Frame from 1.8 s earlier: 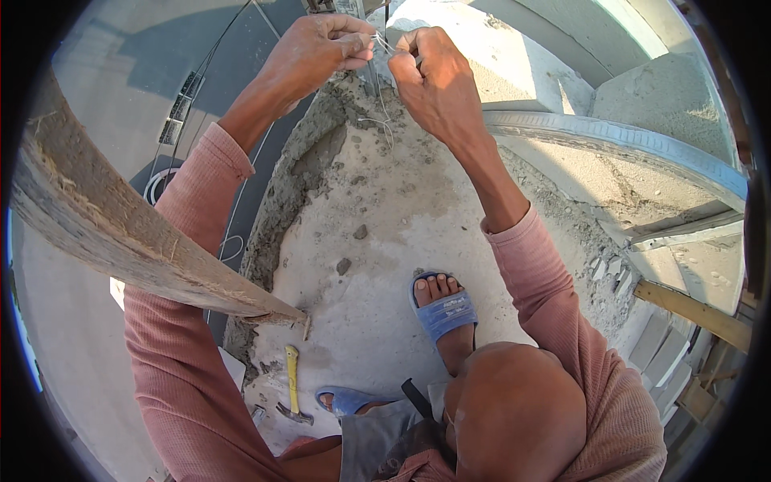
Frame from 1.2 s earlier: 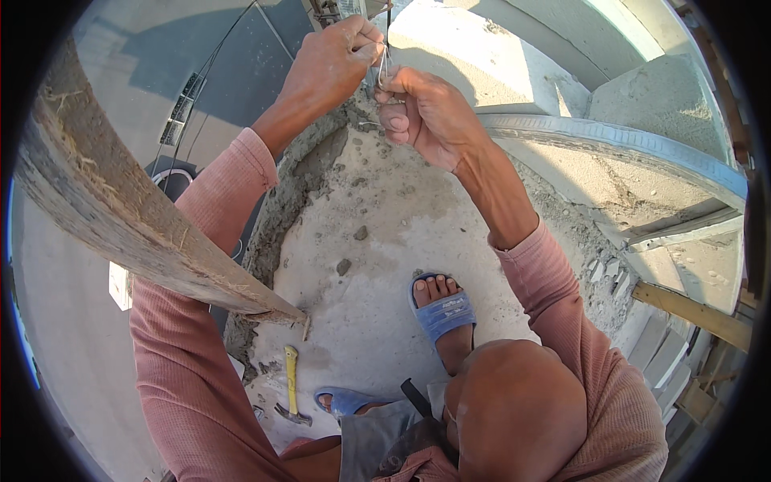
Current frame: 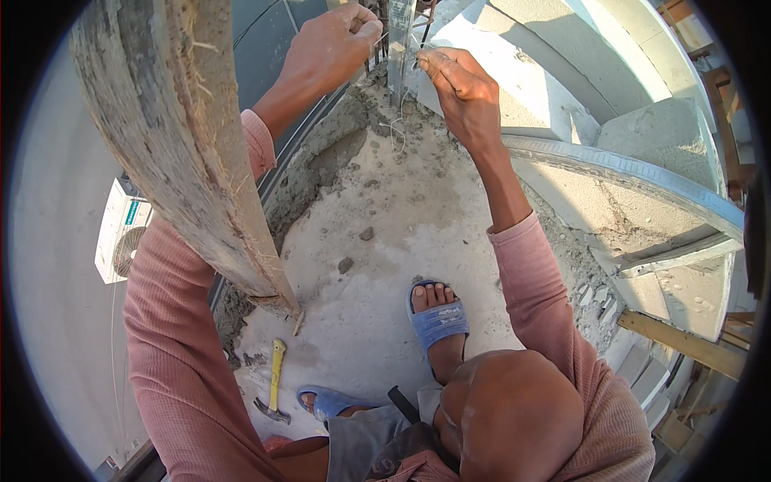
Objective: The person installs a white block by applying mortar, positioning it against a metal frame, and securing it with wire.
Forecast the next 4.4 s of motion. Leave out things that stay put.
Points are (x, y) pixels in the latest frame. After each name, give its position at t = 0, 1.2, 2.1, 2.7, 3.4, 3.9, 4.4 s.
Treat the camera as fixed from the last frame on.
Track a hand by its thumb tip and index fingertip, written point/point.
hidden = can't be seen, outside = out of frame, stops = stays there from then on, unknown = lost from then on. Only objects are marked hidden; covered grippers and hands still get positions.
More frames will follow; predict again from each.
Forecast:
thin white string: (405, 39) (411, 47) (399, 37) (377, 49) (384, 35) (361, 37) (364, 35)
left hand: (381, 27)/(372, 23) (378, 22)/(379, 26) (372, 37)/(370, 42) (373, 34)/(369, 35) outside outside outside
right hand: (428, 66)/(423, 53) (438, 63)/(435, 53) (430, 70)/(423, 58) (385, 46)/(382, 35) outside outside (407, 0)/outside

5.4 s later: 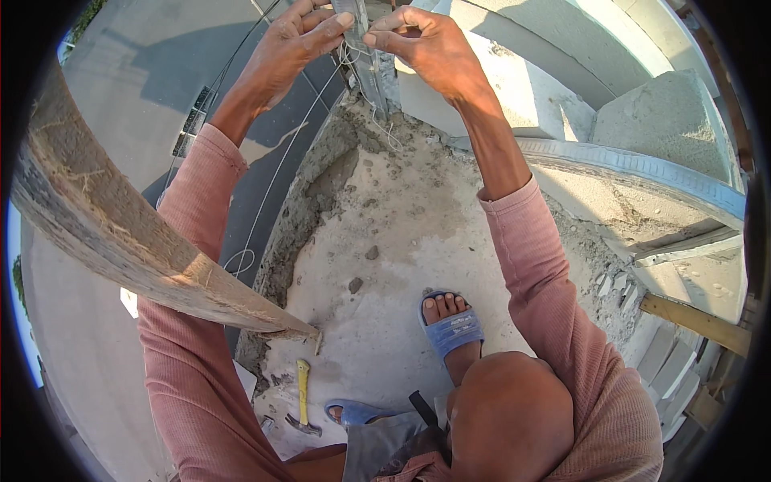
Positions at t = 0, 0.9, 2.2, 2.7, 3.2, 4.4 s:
thin white string: (346, 54) (344, 57) (216, 317) stops
left hand: (349, 11)/outside (346, 11)/(345, 0) outside outside/(261, 466) outside outside
right hand: (369, 36)/(377, 29) (344, 26)/outside (405, 354)/(402, 344) (186, 454)/(185, 431) (188, 436)/(178, 417) (197, 430)/(183, 406)

